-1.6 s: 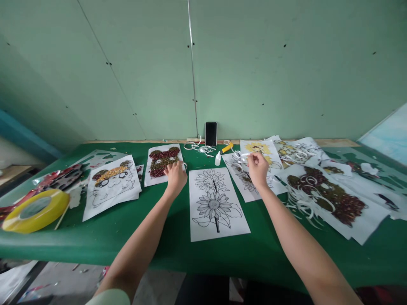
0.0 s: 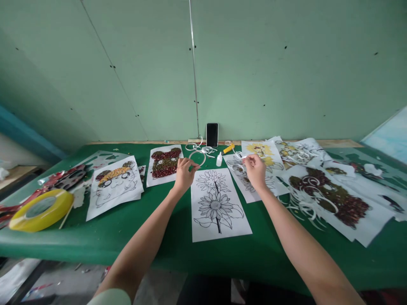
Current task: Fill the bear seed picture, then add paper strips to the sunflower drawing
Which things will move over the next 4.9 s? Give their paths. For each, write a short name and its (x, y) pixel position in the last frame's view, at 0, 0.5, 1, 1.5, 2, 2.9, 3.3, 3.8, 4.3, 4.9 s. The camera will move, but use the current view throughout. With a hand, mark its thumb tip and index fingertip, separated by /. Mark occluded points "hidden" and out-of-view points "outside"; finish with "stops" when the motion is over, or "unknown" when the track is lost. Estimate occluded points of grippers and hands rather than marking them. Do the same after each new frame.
thin white tape roll: (197, 158) (196, 159) (196, 159) (195, 160) (195, 159) (195, 159) (199, 160) (212, 177) (214, 177) (211, 171)
left hand: (197, 165)/(197, 168) (197, 165)/(197, 168) (197, 165)/(197, 168) (196, 165)/(196, 168) (197, 165)/(196, 168) (196, 165)/(196, 167) (199, 166)/(199, 169) (219, 179)/(216, 180) (221, 182)/(221, 183) (216, 178)/(217, 179)
right hand: (245, 158)/(246, 160) (245, 158)/(246, 160) (252, 155)/(252, 157) (251, 156)/(253, 159) (237, 161)/(238, 162) (235, 165)/(233, 162) (237, 162)/(235, 159) (221, 175)/(216, 169) (224, 173)/(219, 166) (219, 174)/(216, 172)

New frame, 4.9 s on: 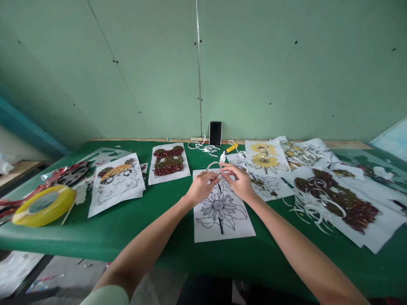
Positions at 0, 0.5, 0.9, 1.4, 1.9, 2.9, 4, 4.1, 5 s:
thin white tape roll: (214, 170) (214, 170) (211, 169) (206, 171) (202, 167) (208, 172) stops
left hand: (219, 178)/(220, 178) (219, 179)/(220, 179) (218, 175)/(217, 177) (213, 169)/(212, 174) (212, 170)/(211, 173) (215, 175)/(216, 179) stops
right hand: (223, 174)/(220, 172) (222, 176)/(222, 173) (223, 173)/(223, 175) (234, 164)/(234, 166) (234, 163)/(237, 164) (219, 178)/(216, 177) (219, 181)/(214, 182) (219, 181)/(214, 182) (219, 177)/(218, 176)

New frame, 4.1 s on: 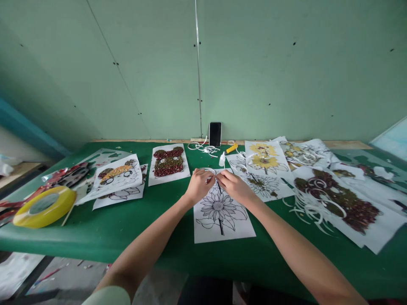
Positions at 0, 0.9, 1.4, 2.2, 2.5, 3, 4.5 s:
thin white tape roll: (207, 174) (208, 174) (208, 171) (209, 171) (209, 170) (210, 169) (183, 156)
short piece of white tape: hidden hidden hidden hidden hidden (219, 175) (237, 167)
left hand: (213, 177)/(214, 181) (215, 176)/(215, 179) (214, 178)/(214, 179) (215, 178)/(217, 181) (215, 178)/(217, 179) (215, 178)/(221, 173) (190, 161)/(194, 155)
right hand: (219, 182)/(214, 183) (219, 178)/(217, 177) (218, 178)/(215, 181) (218, 176)/(221, 182) (218, 176)/(220, 183) (219, 176)/(223, 185) (239, 169)/(240, 173)

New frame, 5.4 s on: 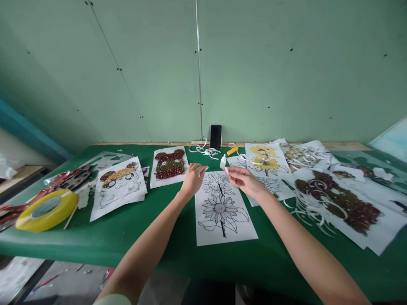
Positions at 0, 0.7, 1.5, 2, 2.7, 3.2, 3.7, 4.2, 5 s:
short piece of white tape: (226, 171) (224, 174) (220, 173) (219, 174) (219, 173) (218, 172) (218, 174) (218, 174) (214, 180)
left hand: (203, 170)/(207, 168) (217, 178)/(219, 171) (216, 178)/(216, 180) (213, 178)/(214, 181) (212, 175)/(214, 174) (207, 173)/(206, 175) (209, 176)/(209, 178) (208, 177)/(208, 181) (205, 181)/(202, 187)
right hand: (229, 174)/(225, 172) (227, 176)/(223, 173) (224, 173)/(223, 172) (223, 175)/(224, 175) (226, 173)/(226, 175) (228, 172)/(228, 175) (228, 172)/(228, 176) (228, 173)/(228, 177) (222, 177)/(226, 183)

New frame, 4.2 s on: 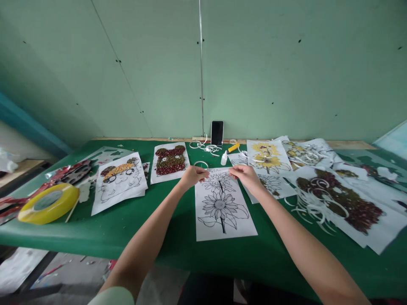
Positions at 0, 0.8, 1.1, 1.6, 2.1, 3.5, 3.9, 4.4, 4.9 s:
short piece of white tape: (219, 171) (214, 177) stops
left hand: (208, 174)/(208, 178) (205, 177)/(202, 184) (206, 179)/(199, 184) (208, 177)/(202, 184) (208, 175)/(199, 181) (205, 181)/(202, 182) stops
right hand: (229, 170)/(229, 174) (222, 174)/(226, 180) (222, 176)/(225, 181) stops

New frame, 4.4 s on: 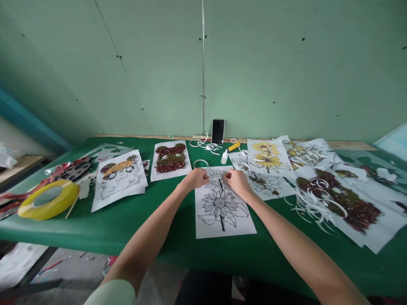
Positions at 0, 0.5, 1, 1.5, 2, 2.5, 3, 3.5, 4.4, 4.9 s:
black-and-white sunflower drawing: (222, 200) (222, 200) (222, 200) (221, 200) (219, 199) (228, 201) (229, 186) (230, 182) (229, 185) (233, 188)
left hand: (205, 180)/(201, 180) (205, 179)/(200, 179) (204, 175)/(199, 180) (199, 167)/(199, 172) (199, 173)/(198, 169) (194, 171)/(196, 170) (191, 169)/(195, 162) unknown
right hand: (224, 176)/(225, 180) (224, 176)/(225, 180) (231, 172)/(232, 175) (227, 174)/(231, 173) (228, 173)/(231, 167) (230, 170)/(229, 166) (239, 161)/(239, 154) (241, 159)/(242, 153) (225, 171)/(221, 170) (222, 174)/(219, 173)

